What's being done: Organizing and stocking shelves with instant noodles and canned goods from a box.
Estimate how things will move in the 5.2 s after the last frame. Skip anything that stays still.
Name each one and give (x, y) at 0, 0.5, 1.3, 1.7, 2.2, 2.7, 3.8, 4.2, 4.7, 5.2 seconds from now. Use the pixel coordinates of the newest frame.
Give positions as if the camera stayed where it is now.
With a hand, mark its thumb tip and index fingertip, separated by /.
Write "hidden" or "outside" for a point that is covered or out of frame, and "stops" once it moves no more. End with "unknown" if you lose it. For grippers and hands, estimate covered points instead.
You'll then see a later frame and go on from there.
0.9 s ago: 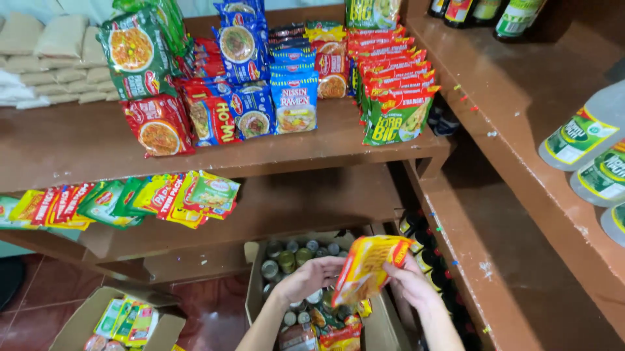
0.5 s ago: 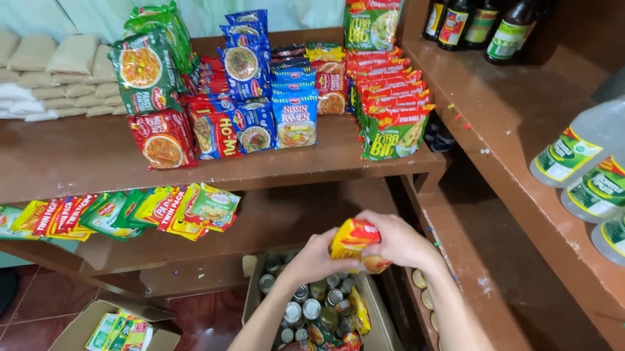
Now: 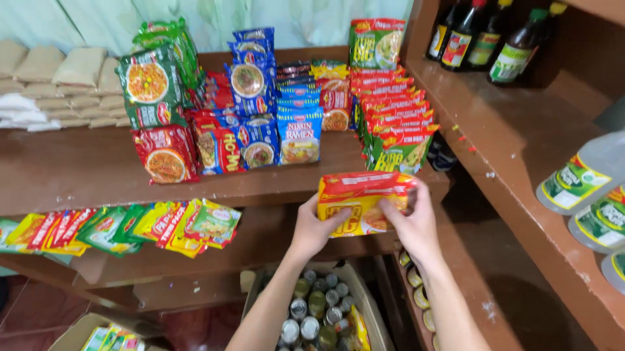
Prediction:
yellow and red Xtra Big noodle packs: (365, 204) (389, 149) (392, 56) (380, 47) (377, 48) (379, 46) hidden hidden hidden hidden
left hand: (350, 212)/(346, 196) (351, 160)/(344, 138) (366, 170)/(359, 154) (358, 173)/(357, 167) (359, 173)/(357, 171) (356, 168)/(357, 169) (323, 281)/(323, 266) (298, 332)/(295, 313) (296, 340)/(292, 336) (297, 343)/(293, 339)
right hand: (382, 200)/(403, 175) (394, 154)/(403, 129) (407, 52)/(412, 37) (394, 44)/(397, 35) (379, 52)/(385, 42) (370, 63)/(378, 46) (362, 285)/(365, 275) (342, 339)/(346, 334) outside outside/(314, 341)

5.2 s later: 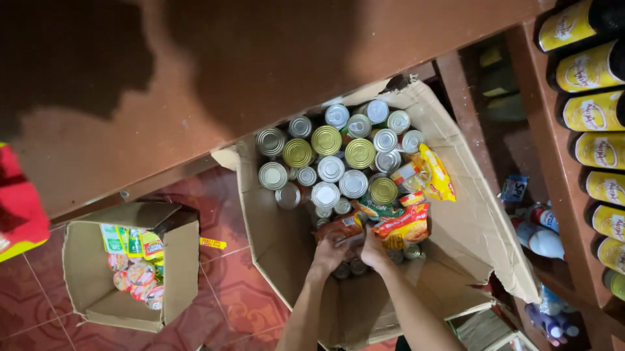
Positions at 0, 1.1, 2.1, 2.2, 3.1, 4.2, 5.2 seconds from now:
yellow and red Xtra Big noodle pack: (402, 227) (423, 244) (596, 105) outside outside hidden hidden
left hand: (347, 244)/(340, 235) outside unknown
right hand: (357, 247)/(367, 222) outside unknown

